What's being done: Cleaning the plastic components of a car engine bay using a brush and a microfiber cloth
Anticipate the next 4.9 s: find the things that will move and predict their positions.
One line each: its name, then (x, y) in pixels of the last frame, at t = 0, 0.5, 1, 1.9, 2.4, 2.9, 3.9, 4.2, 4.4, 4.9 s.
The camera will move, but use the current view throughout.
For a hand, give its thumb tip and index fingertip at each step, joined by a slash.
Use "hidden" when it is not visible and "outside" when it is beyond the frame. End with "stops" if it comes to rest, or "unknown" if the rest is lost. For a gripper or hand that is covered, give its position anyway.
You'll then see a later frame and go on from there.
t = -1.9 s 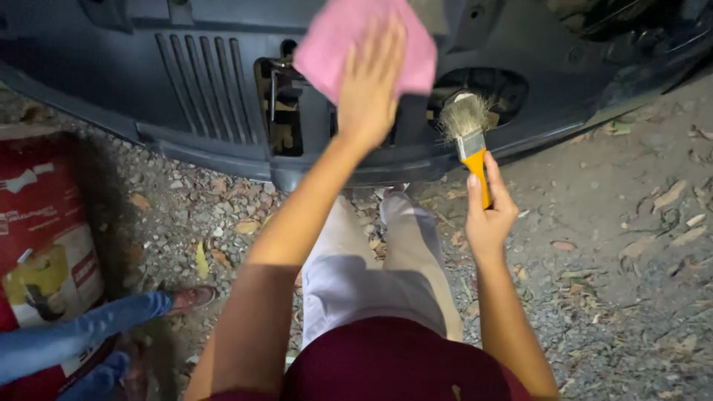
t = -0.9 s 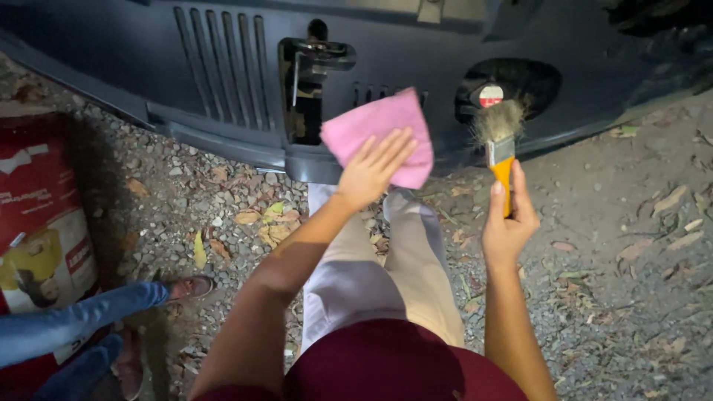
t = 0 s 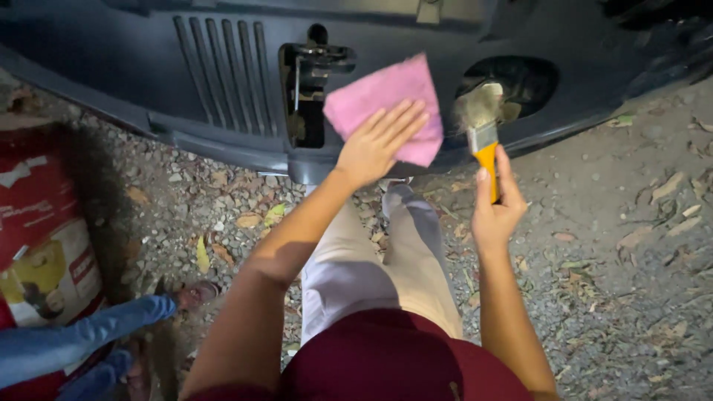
pink microfiber cloth: (385, 109) (384, 104) (373, 67) (391, 52) (403, 64) (415, 106) (337, 152) (336, 153) (337, 154) (335, 162)
paintbrush with yellow handle: (483, 139) (468, 147) (475, 142) (462, 136) (490, 136) (507, 156) (439, 127) (420, 108) (415, 154) (399, 162)
left hand: (403, 147)/(425, 119) (405, 143)/(424, 109) (401, 113)/(401, 57) (397, 89)/(417, 35) (425, 117)/(443, 69) (419, 142)/(450, 114) (354, 186)/(367, 154) stops
right hand: (483, 170)/(500, 148) (470, 179)/(484, 156) (476, 177)/(492, 155) (464, 169)/(479, 147) (491, 169)/(505, 147) (508, 188)/(522, 170) (447, 154)/(457, 130) (427, 138)/(438, 109) (425, 182)/(429, 156) (411, 190)/(416, 164)

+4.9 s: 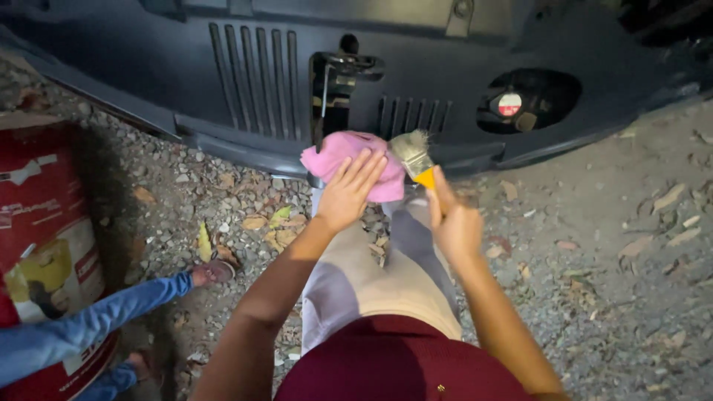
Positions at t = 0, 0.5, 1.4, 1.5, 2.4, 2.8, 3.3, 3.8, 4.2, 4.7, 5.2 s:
pink microfiber cloth: (354, 165) (341, 166) (355, 139) (356, 138) (424, 120) (461, 42) (430, 80) (431, 127) (452, 33) (434, 63) (318, 11)
paintbrush with yellow handle: (419, 167) (397, 163) (479, 98) (463, 152) (537, 175) (540, 170) (528, 164) (511, 176) (494, 153) (493, 144) (491, 117)
left hand: (369, 190)/(385, 162) (351, 197)/(365, 166) (370, 177)/(379, 141) (368, 174)/(382, 141) (435, 163)/(458, 134) (478, 84)/(508, 30) (437, 135)/(469, 90) (438, 159)/(466, 138) (458, 54)/(473, 27) (417, 105)/(450, 77) outside/(302, 19)
right hand: (431, 195)/(436, 169) (406, 188)/(409, 161) (483, 128)/(498, 96) (467, 180)/(477, 152) (535, 203)/(549, 184) (541, 200)/(554, 180) (531, 193)/(546, 173) (514, 203)/(526, 184) (497, 185)/(511, 163) (489, 172)/(505, 154) (481, 149)/(502, 132)

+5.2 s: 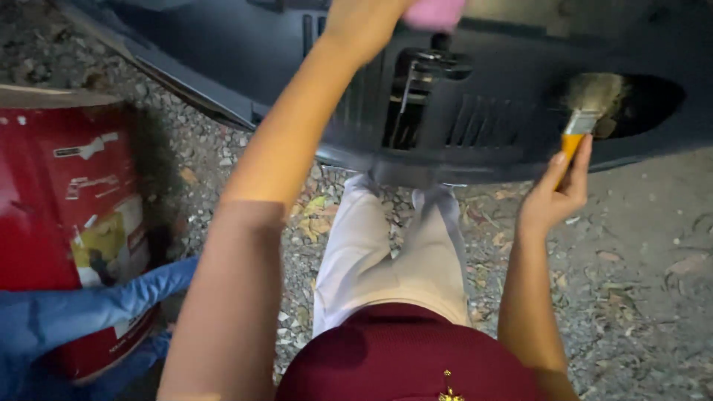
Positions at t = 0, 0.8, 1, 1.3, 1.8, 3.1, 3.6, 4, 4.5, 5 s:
pink microfiber cloth: (418, 9) (359, 41) (352, 106) (352, 128) (335, 78) (660, 80) outside outside (682, 68) (523, 96)
paintbrush with yellow handle: (580, 125) (502, 117) (469, 161) (504, 50) (562, 94) outside outside (699, 202) (690, 207) (656, 176)
left hand: outside/(397, 16) (353, 70)/(371, 25) (348, 154)/(359, 124) (346, 176)/(358, 141) (340, 144)/(343, 97) (625, 118)/(677, 86) outside (680, 111)/outside (630, 118)/(698, 108) (493, 153)/(533, 125)
right hand: (565, 158)/(591, 142) (495, 148)/(511, 125) (475, 184)/(485, 164) (499, 97)/(517, 67) (547, 133)/(567, 110) (701, 230)/outside (707, 230)/outside (679, 228)/(703, 216) (670, 233)/(697, 222) (640, 208)/(667, 190)

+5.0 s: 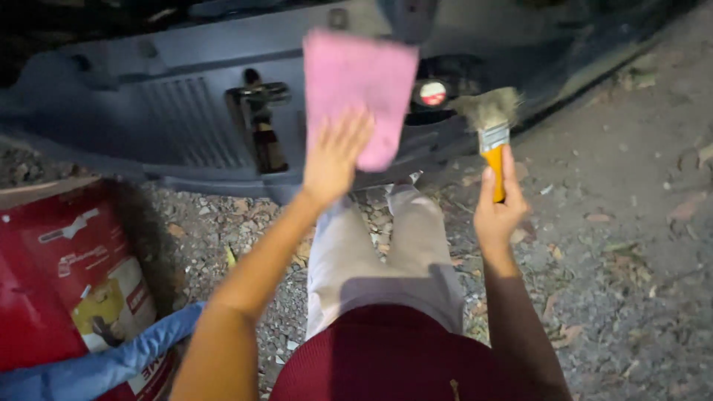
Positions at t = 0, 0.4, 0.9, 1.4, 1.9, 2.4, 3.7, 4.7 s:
pink microfiber cloth: (358, 98) (320, 55) (352, 81) (346, 173) (304, 186) (301, 187) (326, 108) (338, 120)
paintbrush with yellow handle: (494, 139) (422, 117) (399, 136) (402, 137) (331, 176) (326, 179) (388, 130) (433, 176)
left hand: (356, 153)/(375, 121) (335, 96)/(340, 53) (336, 143)/(359, 112) (329, 199)/(347, 180) (299, 216)/(311, 195) (299, 216)/(310, 195) (338, 154)/(332, 113) (345, 157)/(354, 130)
right hand: (490, 172)/(506, 150) (426, 151)/(437, 126) (408, 167)/(416, 144) (404, 165)/(411, 142) (341, 189)/(338, 171) (342, 193)/(339, 177) (402, 158)/(405, 131) (443, 205)/(447, 183)

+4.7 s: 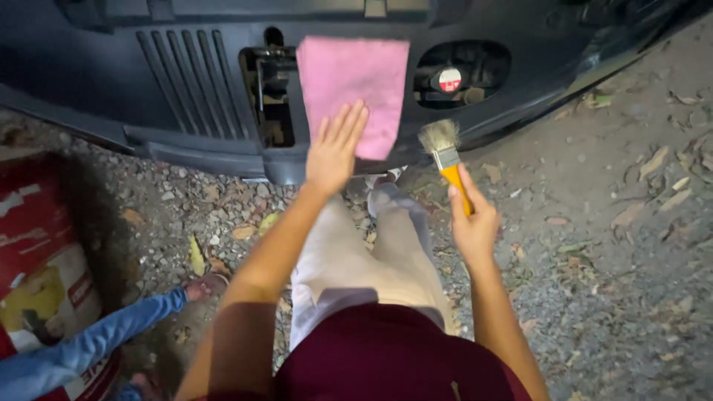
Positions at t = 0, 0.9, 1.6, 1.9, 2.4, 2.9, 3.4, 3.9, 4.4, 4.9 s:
pink microfiber cloth: (352, 96) (266, 103) (183, 68) (151, 54) (131, 98) (164, 151) (135, 142) (178, 107) (191, 32) (208, 58)
paintbrush with yellow handle: (447, 160) (420, 137) (250, 69) (254, 160) (247, 167) (210, 119) (202, 43) (220, 20) (278, 89) (286, 102)
left hand: (354, 136)/(368, 108) (243, 167)/(222, 131) unknown
right hand: (454, 190)/(460, 168) (424, 169)/(432, 146) (277, 108)/(263, 73) (272, 179)/(265, 153) (264, 181)/(261, 158) (234, 148)/(223, 125) (231, 89)/(222, 63) (251, 62)/(238, 28) (293, 120)/(300, 97) (304, 130)/(297, 103)

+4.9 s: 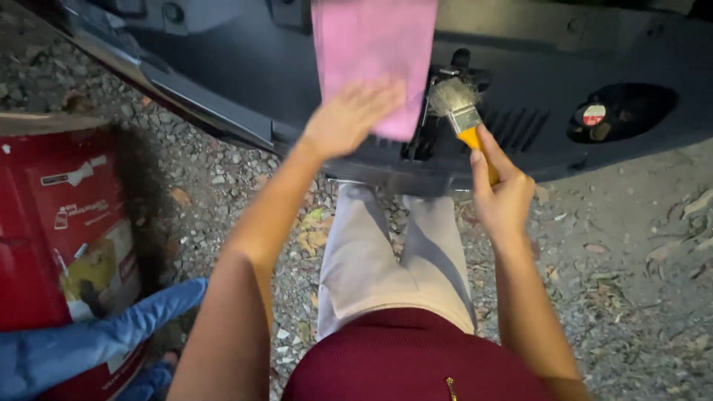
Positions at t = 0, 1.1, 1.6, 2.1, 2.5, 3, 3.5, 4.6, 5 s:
pink microfiber cloth: (373, 65) (352, 82) (462, 24) (512, 128) (534, 52) (496, 138) (520, 129) (534, 135) (539, 94)
paintbrush with yellow handle: (465, 121) (546, 162) (591, 158) (616, 168) (621, 164) (627, 172) (637, 167) (641, 181) (630, 168)
left hand: (377, 121)/(403, 96) (369, 142)/(380, 106) (487, 37)/(501, 22) (499, 173)/(532, 154) (545, 96)/(566, 55) (483, 194)/(512, 168) (537, 140)/(538, 93) (509, 132)/(503, 132) (490, 116)/(519, 85)
right hand: (477, 151)/(480, 125) (551, 196)/(561, 173) (594, 193)/(608, 171) (612, 200)/(632, 179) (615, 198)/(635, 178) (622, 205)/(645, 186) (636, 202)/(652, 181) (635, 213)/(656, 194) (627, 203)/(646, 183)

